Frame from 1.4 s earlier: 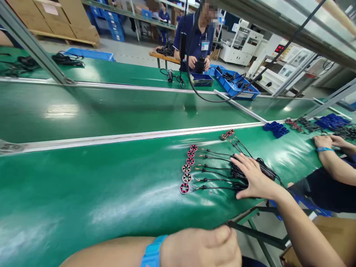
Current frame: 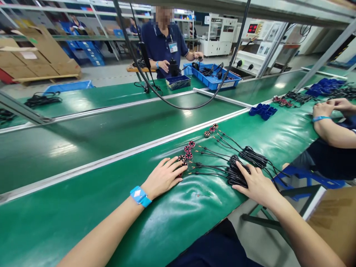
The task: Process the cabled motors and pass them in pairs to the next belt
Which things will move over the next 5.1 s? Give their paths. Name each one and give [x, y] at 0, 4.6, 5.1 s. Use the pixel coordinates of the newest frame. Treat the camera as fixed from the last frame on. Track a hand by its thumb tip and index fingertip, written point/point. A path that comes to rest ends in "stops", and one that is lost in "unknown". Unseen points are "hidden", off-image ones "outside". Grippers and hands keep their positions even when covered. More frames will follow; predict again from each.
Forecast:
bunch of cabled motors: [217, 163] [238, 143] [238, 143]
right hand: [235, 183]/[238, 162] outside outside

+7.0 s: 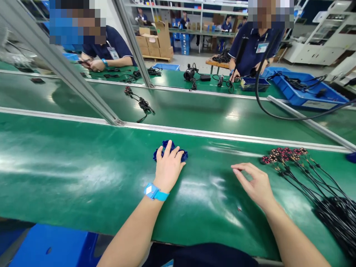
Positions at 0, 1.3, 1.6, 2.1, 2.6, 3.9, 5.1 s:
blue plastic housing: hidden hidden [204, 179] [212, 187] [214, 184] [205, 181] [203, 180]
motor with black cable: hidden [264, 152] [252, 164] [219, 187] [215, 183] [205, 182] [203, 180]
right hand: [236, 172]/[232, 170] [264, 158]/[265, 154] [252, 174]/[254, 168] [225, 194]/[221, 189] [230, 197]/[226, 179] [221, 181]/[216, 177] [210, 186]/[207, 183]

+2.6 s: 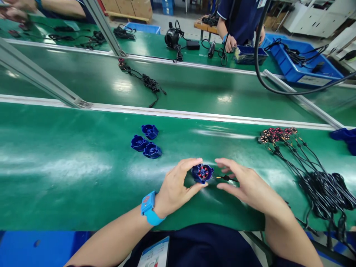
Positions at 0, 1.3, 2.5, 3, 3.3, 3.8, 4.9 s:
blue plastic housing: [202, 173] [193, 168] [191, 167] [190, 165] [190, 165] [196, 165] [186, 163]
motor with black cable: [202, 172] [194, 169] [191, 167] [190, 165] [190, 165] [198, 166] [185, 163]
left hand: [205, 183]/[201, 162] [200, 174]/[195, 167] [196, 172]/[189, 166] [193, 169]/[188, 161] [195, 171]/[190, 163] [191, 170]/[195, 166] [191, 174]/[185, 152]
right hand: [219, 183]/[215, 165] [210, 168]/[205, 164] [199, 173]/[195, 170] [199, 170]/[192, 164] [197, 170]/[192, 163] [197, 171]/[198, 162] [193, 173]/[189, 160]

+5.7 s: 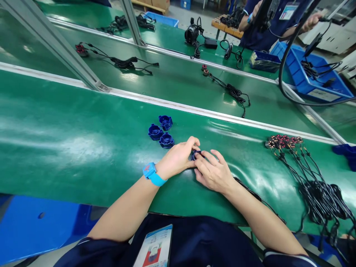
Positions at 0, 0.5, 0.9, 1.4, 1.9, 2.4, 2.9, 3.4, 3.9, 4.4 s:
blue plastic housing: [196, 155] [195, 155] [192, 172] stops
motor with black cable: [196, 155] [195, 155] [192, 172] stops
motor with black cable: [205, 72] [205, 72] [205, 72] [219, 68] [225, 68] [237, 91] [242, 104] [220, 112] [195, 139] [193, 143]
motor with black cable: [204, 68] [204, 68] [204, 68] [218, 65] [224, 64] [239, 87] [245, 101] [222, 109] [196, 130] [196, 130]
left hand: [198, 161]/[199, 148] [195, 161]/[199, 148] [204, 152]/[201, 144] [181, 124]/[170, 113] [186, 129]/[182, 122] [189, 131]/[185, 124] [189, 131]/[186, 125] [189, 133]/[187, 126] [196, 146]/[195, 142] [192, 145]/[194, 142]
right hand: [196, 169]/[194, 163] [195, 171]/[189, 163] [236, 115]/[239, 105] [245, 102]/[249, 96] [247, 97]/[254, 91] [254, 128]/[259, 122] [245, 114]/[255, 103] [218, 117]/[217, 110] [204, 149]/[202, 136] [207, 149]/[200, 140]

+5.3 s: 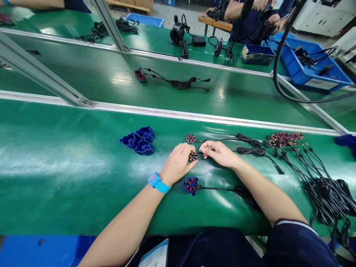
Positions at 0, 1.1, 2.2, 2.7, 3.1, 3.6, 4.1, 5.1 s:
blue plastic housing: [191, 185] [191, 185] [192, 186] outside outside [329, 149] stops
motor with black cable: [191, 185] [191, 185] [192, 186] outside outside [329, 149] stops
motor with black cable: [192, 156] [189, 159] [189, 159] [189, 159] [189, 159] [191, 158] [191, 158] [196, 165]
motor with black cable: [191, 139] [190, 141] [190, 148] [190, 148] [190, 148] [190, 148] [193, 149] [197, 156]
pair of cabled motors: [140, 76] [140, 76] [140, 76] [140, 76] [140, 76] [140, 76] [140, 76] [201, 81]
left hand: [195, 159]/[194, 154] [191, 145]/[192, 137] [184, 134]/[182, 137] [229, 189]/[231, 181] [231, 224]/[238, 207] [214, 178]/[208, 172] [194, 164]/[191, 162] [191, 151]/[186, 149]
right hand: [201, 150]/[200, 151] [199, 145]/[197, 142] [188, 202]/[191, 178] outside outside [270, 153]/[275, 141] [266, 166]/[267, 161] [208, 90]/[209, 81]

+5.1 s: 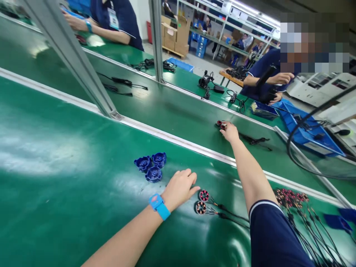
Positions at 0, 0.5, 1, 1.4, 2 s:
pair of cabled motors: [221, 126] [220, 130] [203, 179] [203, 177] [227, 185]
left hand: [197, 188]/[193, 185] [199, 188]/[194, 183] [207, 192]/[206, 172] [203, 190]/[204, 178] [205, 182]/[207, 181]
right hand: [221, 130]/[223, 123] [222, 130]/[223, 129] [205, 175]/[196, 171] [245, 152]/[233, 145] [270, 200]/[275, 192]

